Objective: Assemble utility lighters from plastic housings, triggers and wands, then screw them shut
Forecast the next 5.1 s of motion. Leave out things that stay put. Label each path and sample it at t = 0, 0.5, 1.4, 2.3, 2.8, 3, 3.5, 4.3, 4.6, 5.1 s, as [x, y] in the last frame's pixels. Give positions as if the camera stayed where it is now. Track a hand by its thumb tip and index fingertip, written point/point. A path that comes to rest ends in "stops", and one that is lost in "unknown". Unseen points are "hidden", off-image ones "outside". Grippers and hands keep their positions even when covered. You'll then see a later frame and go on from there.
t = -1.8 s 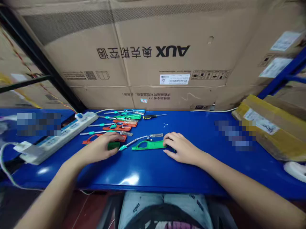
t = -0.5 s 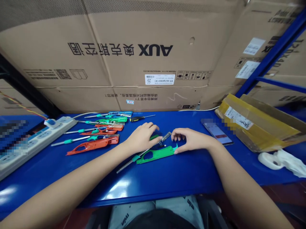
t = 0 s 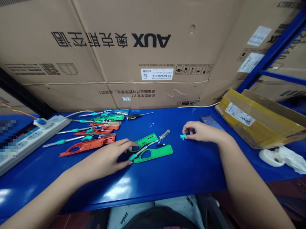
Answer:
green lighter housing half, smooth cover: [155, 153] [155, 153] [155, 153] [148, 141] [139, 132] stops
green lighter housing half, ribbed shell: [144, 142] [144, 142] [149, 132] [156, 123] [159, 124] [157, 125] [151, 130] [153, 158] [154, 155] [155, 155]
metal lighter wand with wires and gas tank: [143, 149] [148, 141] stops
left hand: [131, 160]/[138, 148] [135, 143]/[145, 141] [141, 145]/[142, 144] [144, 147]/[147, 136] [138, 136]/[138, 129] [138, 136]/[139, 130] [145, 135]/[144, 128] [150, 154]/[149, 159] [146, 161]/[148, 154] [130, 143]/[133, 139]
right hand: [185, 138]/[184, 136] [171, 137]/[167, 134] [161, 133]/[159, 131] [167, 128]/[167, 122] [170, 129]/[170, 122] [169, 130]/[169, 124] [159, 140]/[161, 134] [161, 160]/[158, 150] [162, 161]/[164, 149] [176, 137]/[172, 134]

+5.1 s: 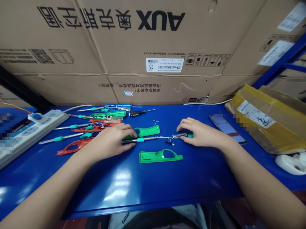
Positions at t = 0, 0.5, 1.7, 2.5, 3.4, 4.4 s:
metal lighter wand with wires and gas tank: [153, 138] [136, 135] [171, 134] [167, 138] [165, 142] [169, 135]
left hand: [133, 142]/[136, 138] [134, 137]/[135, 137] [141, 144]/[143, 143] [137, 147]/[138, 145] [142, 147]/[143, 143] [142, 137]/[146, 137]
right hand: [183, 137]/[178, 134] [142, 139]/[143, 138] [190, 118]/[189, 119] [182, 128]/[184, 122] [182, 141]/[181, 141] [175, 137]/[176, 140]

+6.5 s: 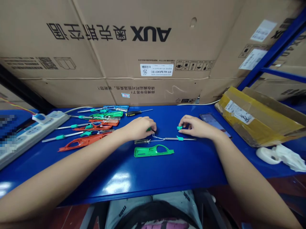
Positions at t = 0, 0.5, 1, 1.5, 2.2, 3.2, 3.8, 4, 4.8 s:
green lighter housing half, ribbed shell: [153, 151] [153, 151] [153, 151] [153, 151] [153, 151] [149, 148] [151, 147] stops
metal lighter wand with wires and gas tank: [166, 139] [161, 141] [161, 141] [160, 142] [166, 143] [167, 148] stops
small teal plastic trigger: [180, 128] [158, 124] [160, 124] [166, 130] [175, 133] [177, 139] hidden hidden hidden
left hand: [152, 132]/[154, 133] [147, 138]/[151, 138] [146, 139]/[151, 139] [135, 143]/[143, 139] [147, 161]/[154, 158] [145, 156]/[145, 150] [148, 150]/[149, 144] stops
right hand: [179, 131]/[180, 129] [157, 128]/[157, 127] [162, 131]/[162, 131] [170, 139]/[168, 138] [179, 145]/[180, 143] [181, 150]/[182, 147] [171, 148]/[172, 150] [173, 147]/[174, 151] [177, 145]/[177, 150]

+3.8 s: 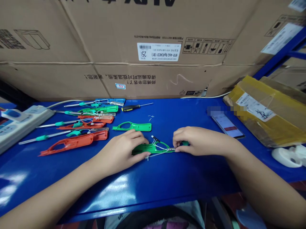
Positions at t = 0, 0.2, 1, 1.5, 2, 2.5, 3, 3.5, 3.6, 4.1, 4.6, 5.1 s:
metal lighter wand with wires and gas tank: [171, 149] [171, 150] [171, 147] [170, 145] [169, 145] [170, 147] [171, 147] [168, 146] [168, 146] [160, 152] [161, 155] [159, 155]
small teal plastic trigger: hidden hidden hidden [186, 140] [185, 139] [184, 136] [165, 134] [161, 132] [161, 134] [160, 142] [159, 145] [156, 144]
left hand: [149, 153]/[150, 146] [148, 151]/[149, 145] [148, 151]/[149, 145] [148, 149]/[148, 143] [150, 140]/[154, 131] [152, 140]/[153, 139] [150, 142]/[156, 139] stops
right hand: [176, 150]/[178, 152] [178, 149]/[179, 153] [183, 146]/[183, 152] [183, 143]/[177, 142] [190, 143]/[184, 140] [186, 138]/[184, 140] [162, 135]/[161, 133] [160, 137]/[158, 131] [160, 141]/[157, 133] [161, 148]/[156, 141] [159, 151]/[155, 144] [156, 148]/[154, 143]

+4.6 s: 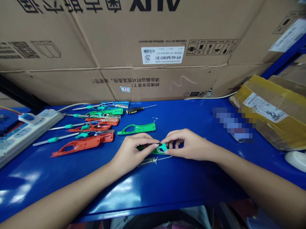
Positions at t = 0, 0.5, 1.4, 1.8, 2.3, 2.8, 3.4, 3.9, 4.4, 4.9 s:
left hand: [158, 145]/[162, 143] [156, 144]/[160, 142] [156, 150]/[162, 146] [156, 154]/[164, 146] [159, 163]/[161, 148] [159, 162]/[161, 149] [156, 154]/[161, 149] [154, 149]/[160, 148] stops
right hand: [164, 154]/[160, 146] [161, 150]/[159, 145] [163, 151]/[159, 151] [164, 152]/[160, 151] [166, 152]/[161, 154] [165, 153]/[165, 156] [169, 151]/[162, 148] [168, 149]/[167, 148] [171, 150]/[171, 155] [167, 149]/[166, 151]

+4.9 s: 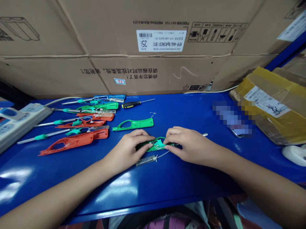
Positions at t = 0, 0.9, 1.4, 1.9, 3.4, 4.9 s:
green lighter housing half, ribbed shell: [154, 146] [151, 144] [151, 144] [151, 144] [149, 143] [150, 140]
metal lighter wand with wires and gas tank: [167, 151] [165, 146] [165, 145] [165, 144] [164, 144] [167, 135]
small teal plastic trigger: [160, 144] [157, 141] [157, 140] [158, 140] [157, 139] [156, 136]
left hand: [152, 144]/[158, 139] [154, 140]/[154, 141] [154, 139]/[156, 135] [153, 140]/[154, 138] [150, 137]/[153, 134] [151, 139]/[154, 134]
right hand: [166, 145]/[165, 147] [167, 143]/[166, 146] [167, 140]/[165, 143] [168, 138]/[167, 143] [167, 140]/[165, 142] [171, 138]/[170, 137]

